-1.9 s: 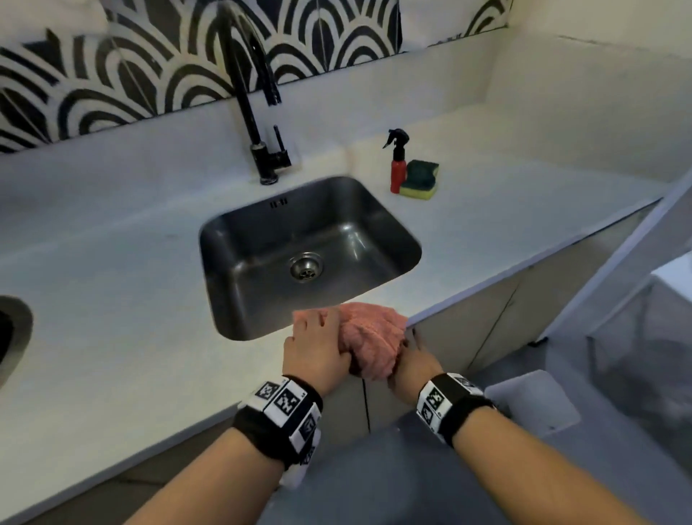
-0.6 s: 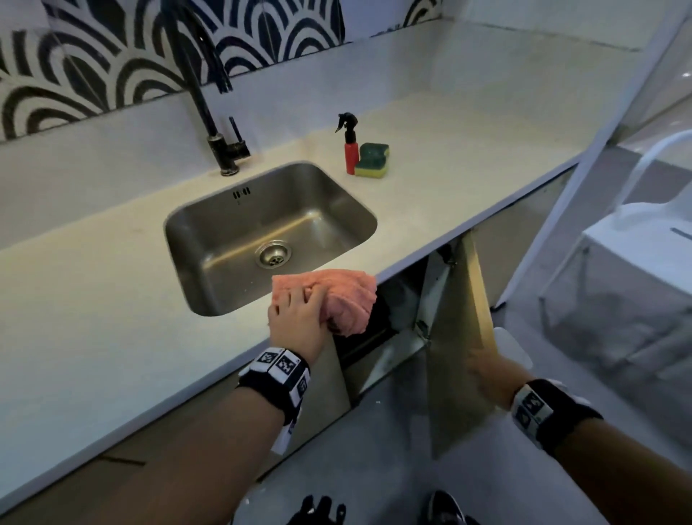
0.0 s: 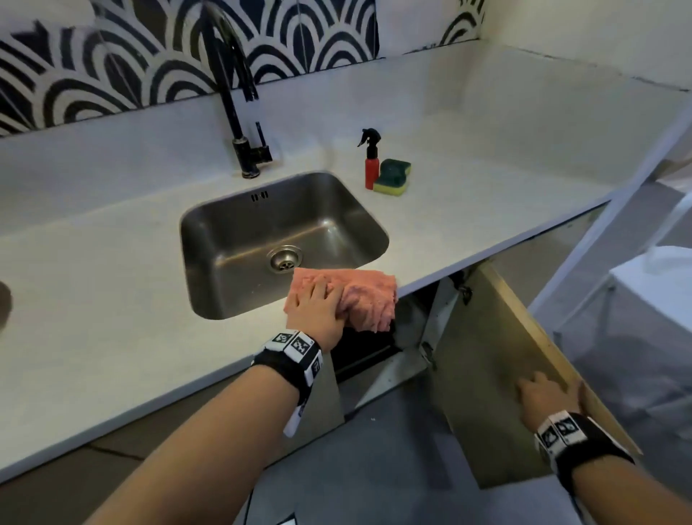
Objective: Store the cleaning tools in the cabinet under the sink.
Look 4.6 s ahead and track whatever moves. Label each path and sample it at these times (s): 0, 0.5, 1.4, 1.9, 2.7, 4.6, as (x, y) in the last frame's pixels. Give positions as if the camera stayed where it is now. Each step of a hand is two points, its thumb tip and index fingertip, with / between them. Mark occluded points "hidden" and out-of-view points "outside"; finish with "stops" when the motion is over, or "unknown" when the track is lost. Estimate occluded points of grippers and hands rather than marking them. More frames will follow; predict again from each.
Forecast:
pink cloth: (355, 296) (346, 296) (320, 308) (285, 321) (226, 346) (359, 346)
wooden cabinet door: (514, 379) (508, 354) stops
wooden cabinet door: (303, 413) (297, 405) (215, 461) (217, 512) outside hidden
left hand: (344, 312)/(340, 278) (328, 313)/(326, 277) (302, 327)/(301, 296) (264, 341)/(264, 306) (196, 374)/(201, 335) (351, 342)/(339, 330)
right hand: (524, 395)/(514, 388) (339, 345)/(339, 324) (314, 441)/(316, 430) outside outside (401, 369)/(401, 357)

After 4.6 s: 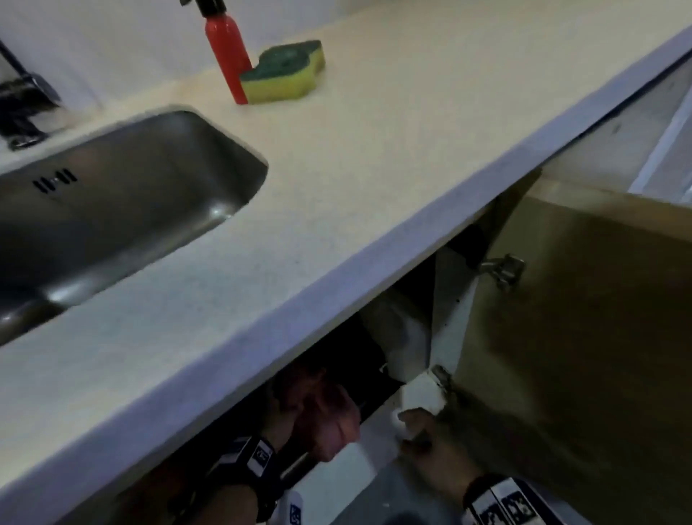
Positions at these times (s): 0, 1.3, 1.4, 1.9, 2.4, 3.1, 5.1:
red spray bottle: (225, 43) (225, 43) (225, 43) (225, 43) (225, 43) (198, 19) hidden
left hand: (306, 407)/(287, 386) (397, 427)/(390, 404) (426, 417)/(421, 395) (279, 3)/outside (206, 37)/(183, 39) outside/(197, 2) unknown
right hand: (402, 446)/(397, 422) (418, 443)/(403, 430) (452, 427)/(432, 420) (394, 56)/(365, 82) (265, 169)/(278, 129) (264, 169)/(277, 128) unknown

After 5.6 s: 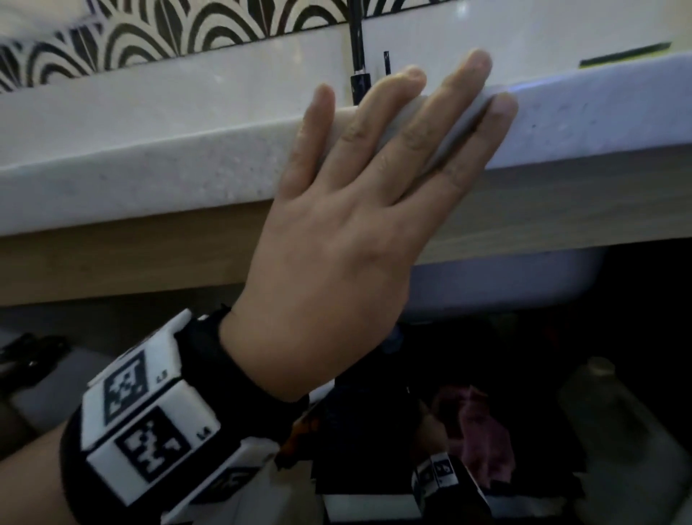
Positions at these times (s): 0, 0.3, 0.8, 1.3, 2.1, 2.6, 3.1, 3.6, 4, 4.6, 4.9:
green and yellow sponge: (625, 54) (625, 54) (625, 54) (625, 54) (605, 57) (598, 52) outside (348, 208) (274, 352) (318, 435) (334, 444)

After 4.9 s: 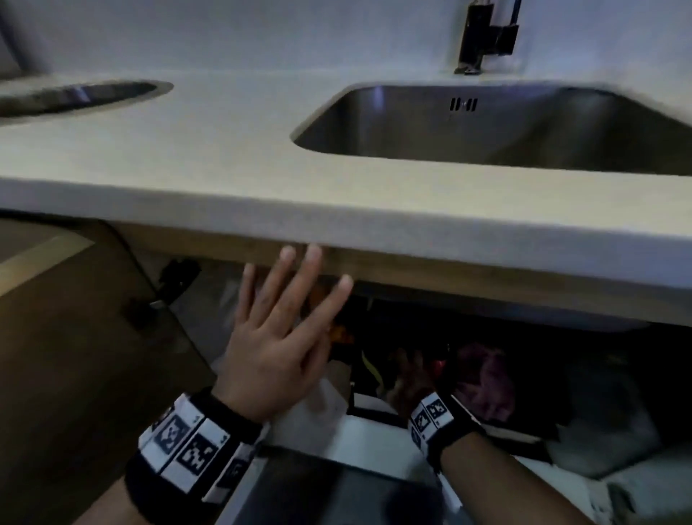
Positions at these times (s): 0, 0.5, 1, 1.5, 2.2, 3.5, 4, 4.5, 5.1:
pink cloth: (483, 381) (483, 381) (483, 381) (481, 367) (496, 382) (496, 382) (496, 382) hidden hidden
green and yellow sponge: (381, 371) (382, 372) (394, 382) (400, 370) hidden (501, 334) hidden hidden hidden
wooden cabinet door: outside outside outside outside outside outside outside outside (675, 491)
left hand: (322, 317)/(343, 272) (335, 393)/(353, 374) (387, 395)/(383, 366) (385, 371)/(398, 351) (424, 368)/(434, 350) (468, 234)/(482, 206) outside unknown
right hand: (382, 387)/(400, 347) (376, 388)/(387, 363) (414, 391)/(420, 379) (473, 381)/(480, 371) (493, 396)/(492, 397) outside unknown

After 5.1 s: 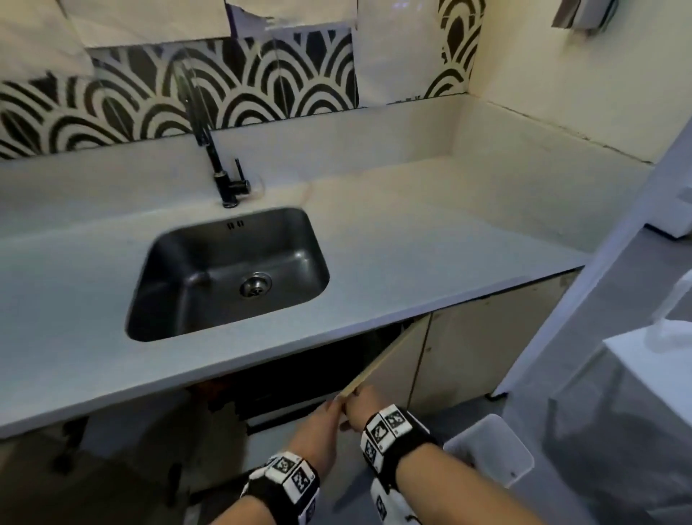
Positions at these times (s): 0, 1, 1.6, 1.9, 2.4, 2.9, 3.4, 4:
wooden cabinet door: (387, 384) (366, 375) (368, 372) (354, 374) stops
wooden cabinet door: (54, 487) (54, 487) (54, 487) (54, 487) outside outside (90, 474) (137, 448)
left hand: (333, 428)/(348, 391) (294, 368)/(307, 343) (272, 398)/(284, 373) (137, 424)/(144, 402) outside outside (143, 451)/(146, 451) (155, 406)/(154, 421)
right hand: (347, 402)/(349, 401) (331, 358)/(334, 356) (303, 390)/(302, 368) (224, 438)/(222, 437) (82, 506)/(81, 509) (94, 521)/(104, 512) (186, 464)/(185, 458) (209, 402)/(212, 405)

